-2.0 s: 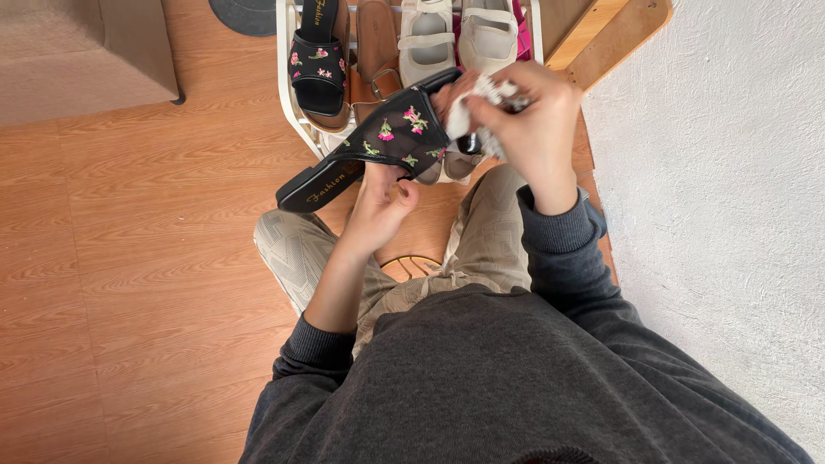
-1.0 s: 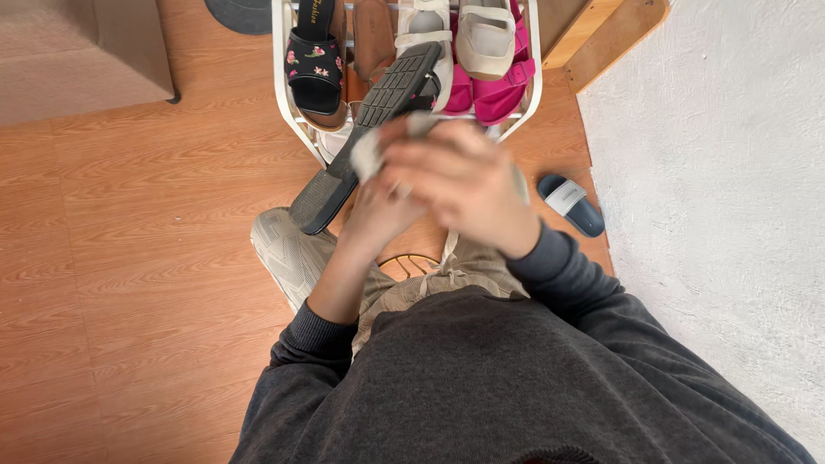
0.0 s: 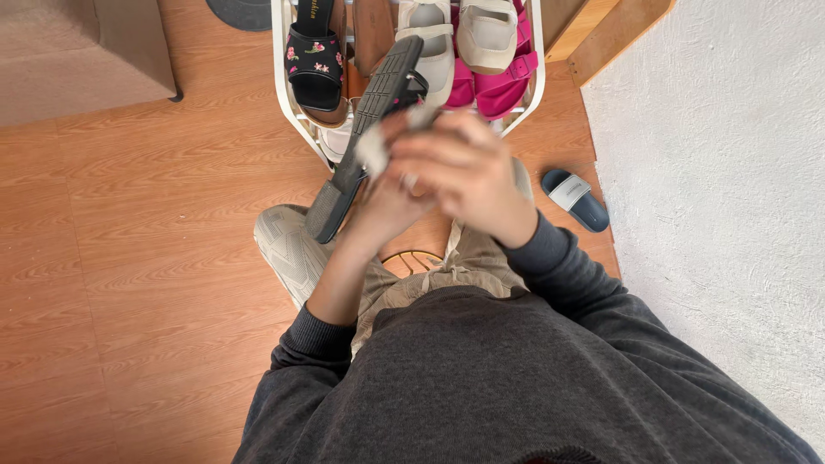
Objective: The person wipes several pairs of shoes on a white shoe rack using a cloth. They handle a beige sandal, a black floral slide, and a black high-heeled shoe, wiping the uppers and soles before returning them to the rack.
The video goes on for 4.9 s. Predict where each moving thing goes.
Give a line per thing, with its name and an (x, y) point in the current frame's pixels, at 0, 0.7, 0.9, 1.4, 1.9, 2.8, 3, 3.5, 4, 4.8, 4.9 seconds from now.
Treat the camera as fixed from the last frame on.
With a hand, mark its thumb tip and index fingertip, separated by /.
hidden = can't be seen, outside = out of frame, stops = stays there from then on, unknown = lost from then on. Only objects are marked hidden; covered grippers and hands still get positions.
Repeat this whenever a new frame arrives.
black floral slide sandal: (363, 134) (370, 112) (378, 102) (396, 104) (391, 97) (368, 103) (346, 115) (351, 129) (355, 114) (432, 104) (424, 104)
brown and white striped cloth: (391, 142) (425, 104) (441, 93) (442, 112) (454, 113) (420, 166) (469, 122) (456, 157) (452, 176) (472, 191) (467, 194)
left hand: (440, 194)/(420, 159) (358, 153)/(393, 94) (339, 128)/(393, 77) (295, 104)/(391, 92) (306, 93)/(381, 85) (373, 108)/(388, 116) (393, 116)/(382, 114) (410, 130)/(410, 134) (436, 123)/(417, 141) (400, 176)/(386, 92) (402, 164)/(404, 97)
right hand: (421, 170)/(396, 166) (456, 134)/(432, 117) (447, 124)/(442, 102) (447, 131)/(453, 112) (460, 133)/(454, 111) (428, 175)/(426, 157) (470, 125)/(469, 103) (449, 142)/(442, 132) (422, 172)/(422, 150) (466, 141)/(445, 129) (463, 148)/(441, 139)

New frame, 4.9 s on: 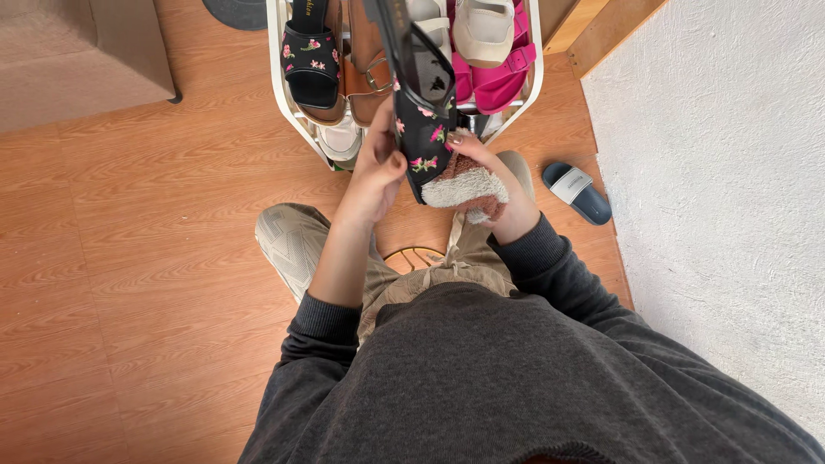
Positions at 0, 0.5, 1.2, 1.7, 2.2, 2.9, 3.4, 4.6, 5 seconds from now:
black floral slide sandal: (421, 98) (414, 115) (426, 122) (429, 139) (434, 144) (448, 145) (413, 127) (408, 132) (427, 143)
brown and white striped cloth: (467, 188) (490, 110) (460, 145) (490, 96) (503, 91) (543, 54) (443, 130) (433, 122) (497, 55)
left hand: (400, 159)/(401, 92) (379, 148)/(409, 132) (394, 143)/(421, 142) (397, 160)/(420, 149) (411, 184)/(421, 166) (432, 203)/(417, 154) (379, 152)/(410, 145) (357, 138)/(428, 160) (389, 160)/(415, 172)
right hand: (461, 142)/(439, 133) (480, 97)/(464, 74) (441, 139)/(436, 121) (480, 80)/(487, 78) (488, 76)/(497, 69) (545, 20)/(558, 26) (450, 141)/(434, 135) (461, 136)/(430, 134) (507, 75)/(482, 52)

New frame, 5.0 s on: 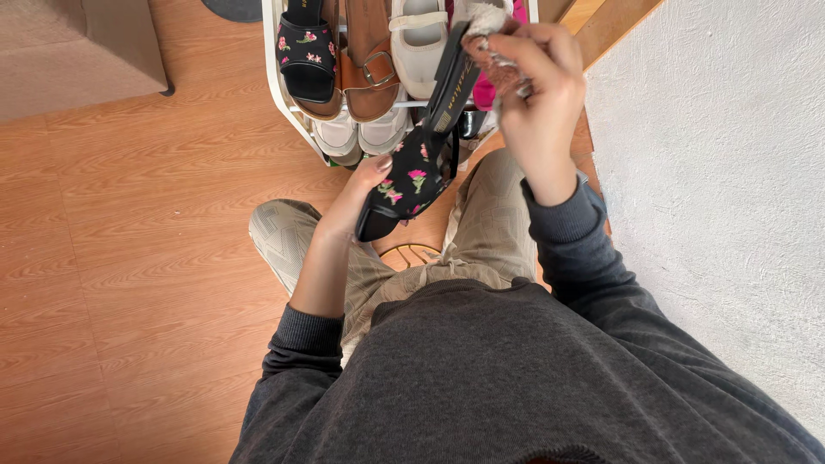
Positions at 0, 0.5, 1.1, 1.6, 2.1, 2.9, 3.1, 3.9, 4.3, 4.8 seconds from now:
black floral slide sandal: (423, 139) (441, 152) (431, 121) (368, 79) (350, 74) (351, 72) (331, 73) (328, 75) (316, 76) (301, 73)
brown and white striped cloth: (492, 49) (511, 55) (489, 154) (399, 150) (413, 146) (408, 136) (389, 146) (384, 135) (446, 114) (445, 135)
left hand: (384, 157)/(411, 169) (420, 194)/(427, 168) (398, 167)/(412, 138) (350, 108)/(386, 105) (333, 108)/(377, 93) (338, 108)/(373, 95) (312, 111)/(364, 82) (303, 95)/(362, 78) (267, 89)/(355, 73) (339, 87)/(342, 77)
right hand: (503, 70)/(478, 46) (523, 63)/(509, 18) (472, 114)/(457, 92) (424, 178)/(396, 159) (416, 157)/(405, 125) (408, 139)/(405, 120) (413, 161)/(400, 145) (407, 169)/(396, 159) (453, 121)/(451, 100) (444, 140)/(445, 106)

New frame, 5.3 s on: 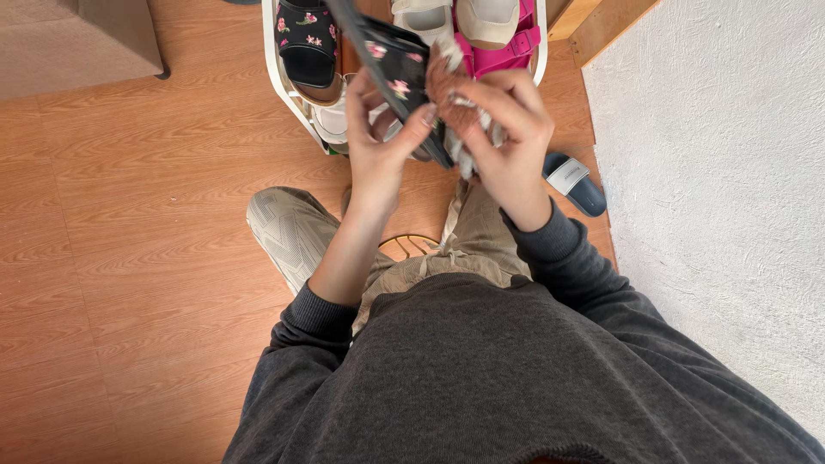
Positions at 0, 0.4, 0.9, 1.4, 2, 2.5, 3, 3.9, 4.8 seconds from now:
black floral slide sandal: (384, 62) (417, 61) (425, 114) (420, 119) (429, 84) (399, 71) (377, 68) (411, 74) (415, 71)
brown and white striped cloth: (458, 103) (448, 106) (492, 86) (482, 144) (477, 143) (517, 84) (453, 154) (467, 150) (469, 152)
left hand: (430, 115)/(375, 66) (429, 146)/(370, 76) (424, 178)/(414, 122) (357, 123)/(412, 133) (427, 168)/(424, 118) (419, 139)/(395, 98) (412, 126)/(367, 89) (457, 142)/(376, 78) (460, 141)/(377, 78)
right hand: (457, 114)/(460, 85) (470, 136)/(462, 111) (490, 82)/(491, 67) (440, 147)/(445, 124) (477, 80)/(449, 90) (513, 61)/(529, 35) (441, 124)/(432, 96) (451, 99)/(443, 90) (455, 99)/(449, 91)

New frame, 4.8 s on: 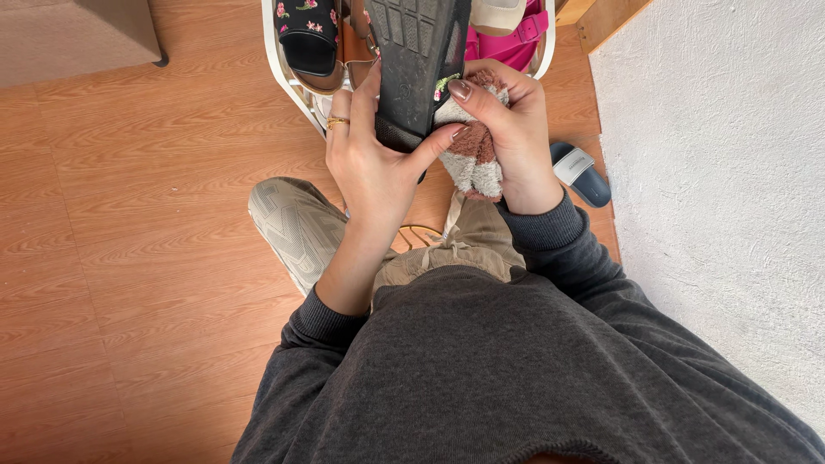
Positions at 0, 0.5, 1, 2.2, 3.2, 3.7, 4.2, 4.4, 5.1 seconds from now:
black floral slide sandal: (416, 62) (419, 64) (419, 66) (454, 82) (455, 81) (443, 84) (441, 84) (440, 75) (379, 48)
brown and white striped cloth: (472, 144) (468, 147) (468, 147) (502, 159) (502, 159) (494, 161) (490, 161) (488, 154) (411, 127)
left hand: (462, 133)/(378, 69) (464, 133)/(382, 71) (461, 136)/(380, 74) (418, 99)/(422, 113) (430, 114)/(423, 80) (411, 116)/(400, 85) (405, 114)/(399, 85) (395, 94)/(407, 89) (376, 106)/(405, 108)
right hand: (458, 90)/(451, 82) (451, 93)/(446, 78) (452, 92)/(448, 78) (491, 95)/(452, 89) (486, 94)/(453, 88) (475, 96)/(443, 87) (476, 96)/(443, 83) (487, 93)/(462, 67) (423, 148)/(413, 94)

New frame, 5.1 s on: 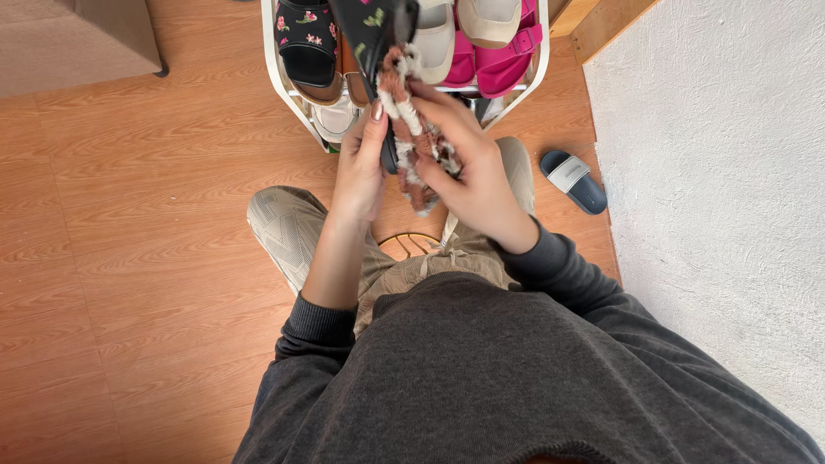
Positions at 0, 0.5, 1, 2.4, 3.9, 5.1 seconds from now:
black floral slide sandal: (380, 58) (401, 70) (421, 74) (396, 90) (360, 55) (368, 32)
brown and white striped cloth: (412, 135) (430, 118) (438, 113) (554, 49) (404, 132) (427, 125)
left hand: (378, 115)/(406, 116) (405, 144)/(429, 143) (425, 166)/(436, 166) (375, 148)/(401, 140) (364, 157)/(364, 127) (406, 127)/(415, 115)
right hand: (423, 156)/(415, 103) (431, 163)/(414, 68) (453, 123)/(434, 63) (537, 63)/(547, 27) (412, 122)/(408, 91) (454, 131)/(448, 102)

